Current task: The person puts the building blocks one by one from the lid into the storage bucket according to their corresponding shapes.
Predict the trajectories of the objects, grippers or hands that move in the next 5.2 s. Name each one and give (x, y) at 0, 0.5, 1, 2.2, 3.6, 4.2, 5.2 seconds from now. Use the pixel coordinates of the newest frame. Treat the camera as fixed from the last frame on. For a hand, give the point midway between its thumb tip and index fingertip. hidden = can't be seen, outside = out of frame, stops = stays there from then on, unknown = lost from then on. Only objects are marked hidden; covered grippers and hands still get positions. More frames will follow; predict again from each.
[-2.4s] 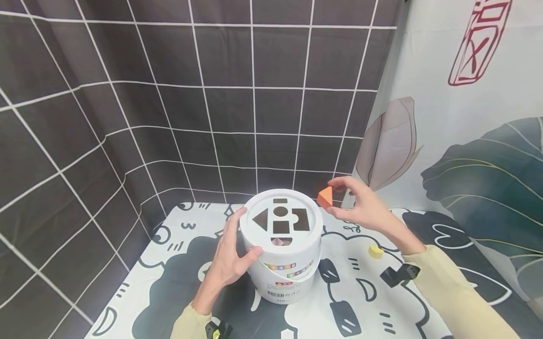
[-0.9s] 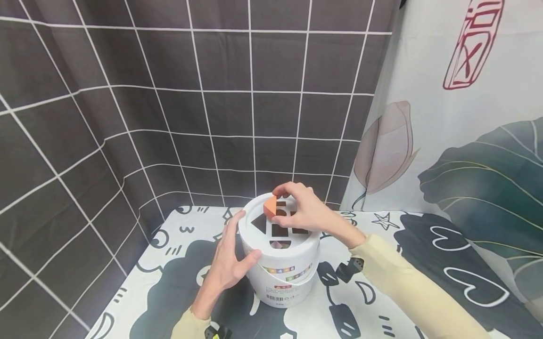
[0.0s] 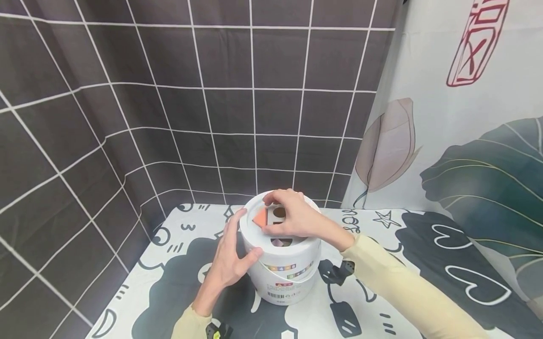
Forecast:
right hand: (267, 216) (312, 194) (350, 207) (378, 238) (384, 251) stops

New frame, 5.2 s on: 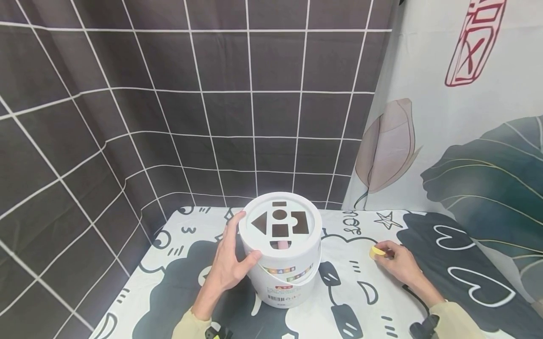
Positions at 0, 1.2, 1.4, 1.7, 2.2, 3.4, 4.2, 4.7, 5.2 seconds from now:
yellow semicircular block: (377, 252) (369, 235) (366, 231) (362, 225) (353, 218) (329, 205) (302, 211) (286, 224) (280, 234)
right hand: (382, 255) (373, 237) (370, 233) (366, 226) (357, 219) (333, 206) (306, 213) (289, 226) (283, 237)

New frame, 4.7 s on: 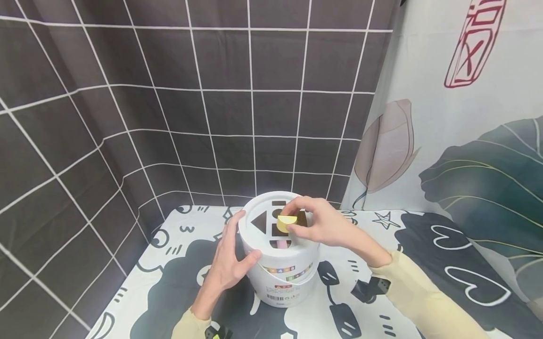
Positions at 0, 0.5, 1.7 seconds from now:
yellow semicircular block: (286, 223) (280, 233) hidden
right hand: (290, 225) (283, 237) unknown

